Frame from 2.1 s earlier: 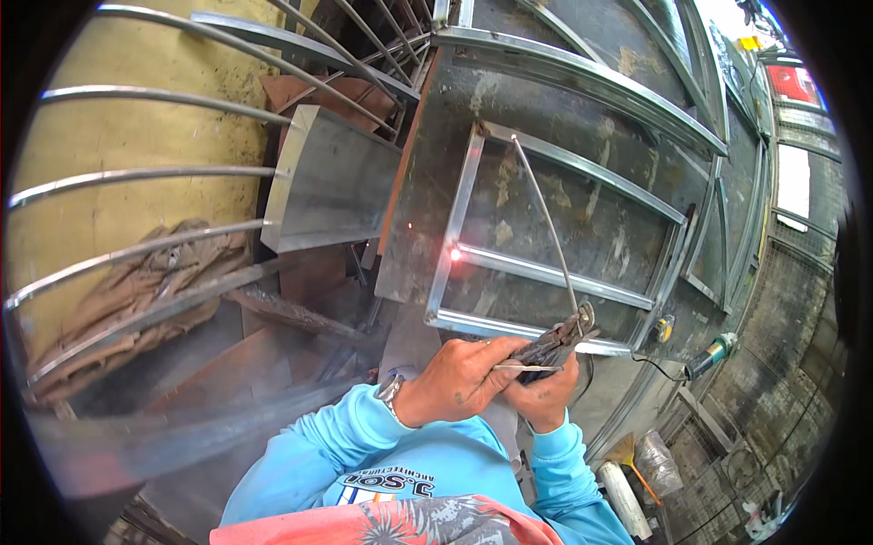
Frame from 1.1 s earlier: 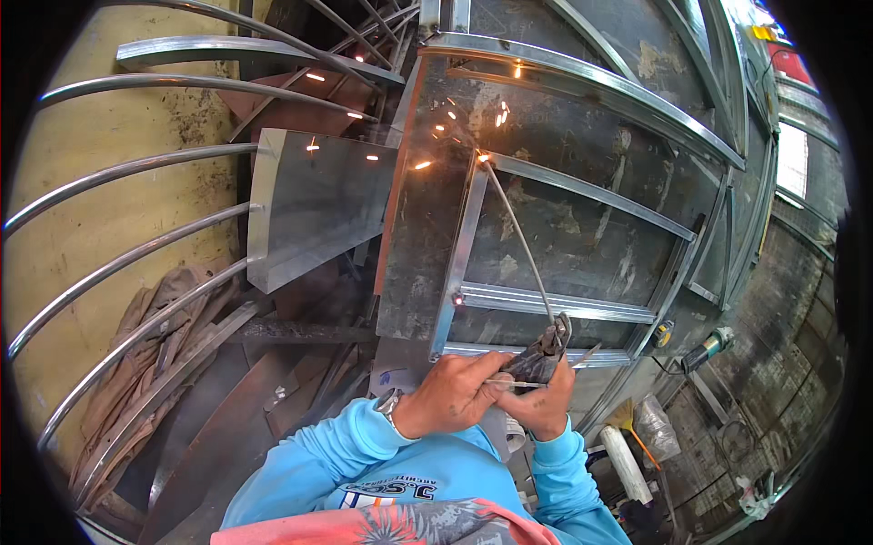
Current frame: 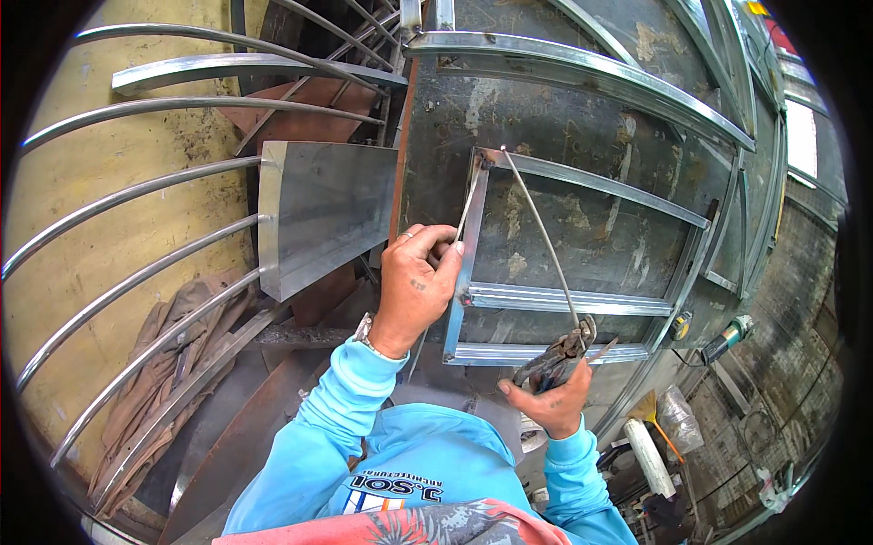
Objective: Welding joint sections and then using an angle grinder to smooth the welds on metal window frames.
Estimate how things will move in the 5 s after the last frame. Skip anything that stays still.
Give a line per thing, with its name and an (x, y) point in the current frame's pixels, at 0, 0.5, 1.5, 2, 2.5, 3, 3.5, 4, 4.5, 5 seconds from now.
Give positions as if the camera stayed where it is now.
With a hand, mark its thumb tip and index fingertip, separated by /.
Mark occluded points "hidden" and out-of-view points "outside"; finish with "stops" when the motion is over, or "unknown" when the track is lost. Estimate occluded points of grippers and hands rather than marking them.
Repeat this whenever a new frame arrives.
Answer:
thin filler rod: (454, 245) (459, 253) (439, 315) (461, 246) (458, 247) (452, 241) (394, 226) (403, 228) (412, 238) (451, 239)
left hand: (458, 246)/(455, 238) (467, 244)/(461, 241) (466, 239)/(464, 241) (468, 239)/(461, 242) (465, 240)/(459, 241) (459, 236)/(456, 238) (392, 235)/(389, 229) (402, 240)/(400, 231) (411, 250)/(408, 242) (451, 239)/(447, 233)
right hand: (503, 383)/(557, 331) (499, 386)/(547, 336) (499, 390)/(542, 343) (501, 394)/(549, 351) (500, 391)/(551, 334) (497, 388)/(543, 340) (498, 392)/(546, 350) (496, 386)/(539, 346) (497, 396)/(547, 351) (497, 388)/(545, 342)

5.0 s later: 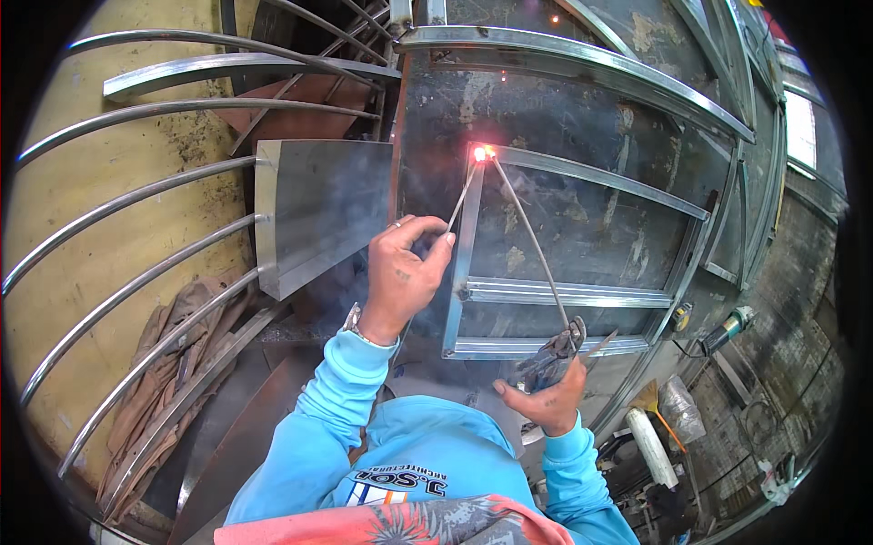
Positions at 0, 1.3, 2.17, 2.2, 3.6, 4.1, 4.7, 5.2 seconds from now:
welding electrode holder with electrode: (548, 360) (560, 366) (544, 355) (549, 360) (680, 398) (683, 366) (699, 371) (692, 377)
thin filler rod: (447, 234) (447, 226) (439, 223) (439, 223) (757, 441) (648, 241) (608, 263) (621, 389)
left hand: (448, 235)/(444, 229) (449, 231)/(446, 224) (418, 216)/(424, 217) (422, 217)/(428, 220) (761, 433)/(766, 410) (654, 256)/(645, 256) (617, 278)/(605, 271) (603, 400)/(607, 389)
right hand: (497, 383)/(544, 336) (497, 388)/(545, 340) (491, 380)/(534, 345) (494, 381)/(538, 345) (662, 407)/(673, 392) (664, 373)/(678, 355) (677, 367)/(693, 362) (676, 382)/(692, 367)

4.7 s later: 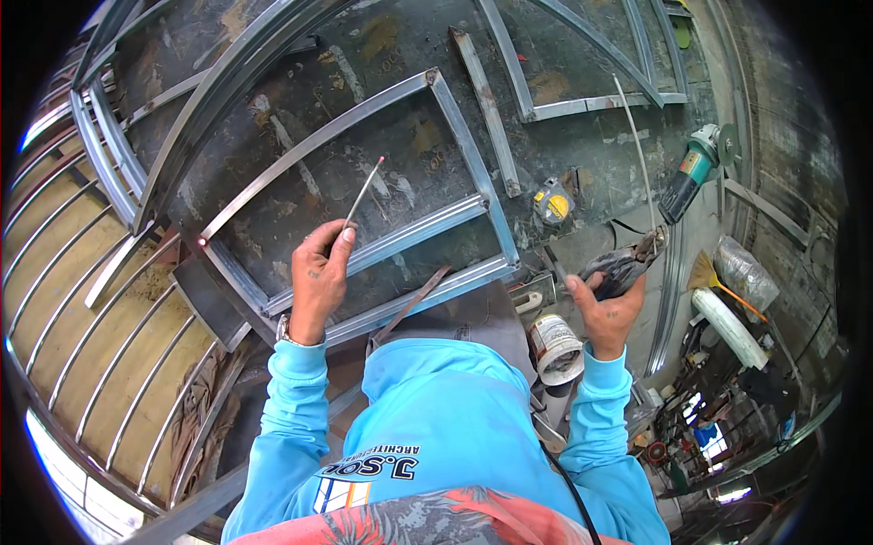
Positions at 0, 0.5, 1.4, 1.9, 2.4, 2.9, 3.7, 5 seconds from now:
welding electrode holder with electrode: (622, 267) (630, 293) (602, 319) (633, 223) (639, 155) (616, 145) (599, 142) (599, 143)
thin filler rod: (346, 222) (467, 334) (338, 199) (326, 231) stops
left hand: (353, 233)/(352, 229) (457, 353)/(454, 340) (331, 201)/(328, 186) unknown
right hand: (567, 278)/(608, 256) (600, 293)/(627, 259) (578, 320)/(602, 296) (608, 219)/(641, 210) (621, 158)/(635, 146) (589, 142)/(609, 133) (577, 145)/(599, 139) (578, 154)/(594, 140)

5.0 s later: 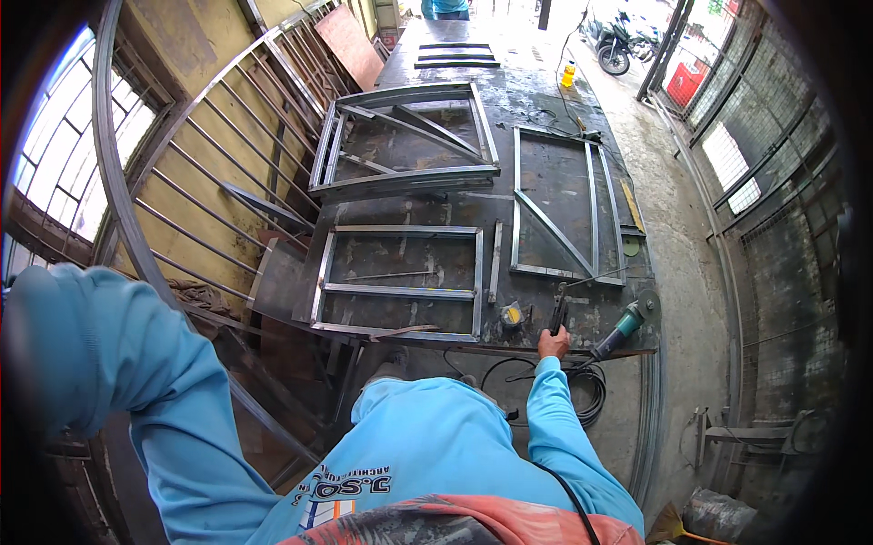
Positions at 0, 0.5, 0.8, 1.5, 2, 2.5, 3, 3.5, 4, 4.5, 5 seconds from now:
teal angle grinder: (622, 328) (622, 328) (622, 328) (622, 328) (622, 328) (622, 328) (622, 328) (622, 328) (622, 328) (629, 325) (581, 396)
rusty flat metal strip: (404, 331) (404, 331) (404, 331) (403, 330) (401, 326) (437, 329) (528, 346) (517, 337) (512, 346) (504, 347) (504, 347)
right hand: (544, 327)/(560, 323) (544, 325)/(560, 318) (545, 329)/(563, 324) (503, 338)/(508, 333) (447, 355)/(452, 353) (432, 354)/(429, 359) (522, 354)/(517, 357) (487, 341)/(500, 346) (545, 336)/(541, 347) (615, 326)/(620, 337) (593, 391)/(583, 386)

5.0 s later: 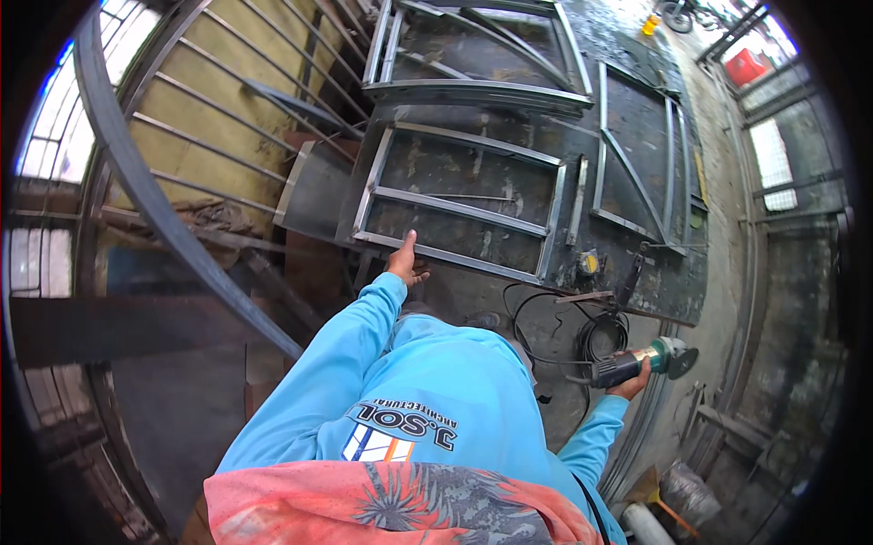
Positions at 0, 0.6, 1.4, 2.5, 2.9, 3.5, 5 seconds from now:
rectangular metal frame with crossbar: (461, 199) (440, 199) (458, 135) (476, 175) (492, 171) (486, 174) (530, 234)
teal angle grinder: (644, 362) (583, 398) (539, 390) (610, 373) (601, 365) (580, 397) (590, 353)
left hand: (413, 230)/(416, 247) (398, 234)/(402, 240) (439, 104)/(438, 100) (466, 87)/(459, 98) (484, 78)/(474, 84) (475, 106)/(479, 112) (545, 143)/(544, 142)
right hand: (647, 356)/(637, 347) (580, 392)/(603, 375) (561, 406)/(563, 365) (639, 376)/(613, 337) (638, 372)/(617, 335) (621, 412)/(604, 372) (617, 345)/(598, 336)

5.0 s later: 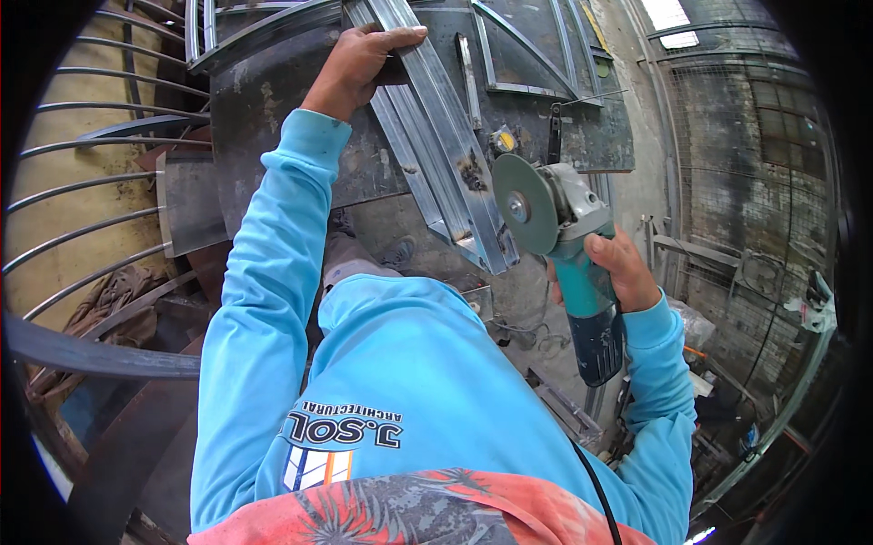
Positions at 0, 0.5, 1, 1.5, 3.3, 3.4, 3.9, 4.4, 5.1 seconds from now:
rectangular metal frame with crossbar: (434, 136) (433, 134) (428, 123) (432, 127) (436, 37) (430, 38) (447, 41) (449, 55) (453, 61)
teal angle grinder: (576, 266) (565, 265) (567, 252) (577, 258) (582, 293) (579, 299) (558, 291) (550, 264) (551, 235)
left hand: (420, 32)/(416, 32) (429, 33)/(422, 36) (430, 33)/(430, 37) (438, 36)/(434, 41) (459, 171)/(459, 149) (411, 131)/(417, 93) outside outside outside
right hand: (595, 240)/(561, 227) (582, 229)/(552, 226) (576, 225)/(559, 212) (587, 235)/(569, 228) (604, 313)/(586, 260) (601, 315)/(580, 263) (578, 308)/(565, 249) (568, 288)/(559, 208) (568, 254)/(563, 163)

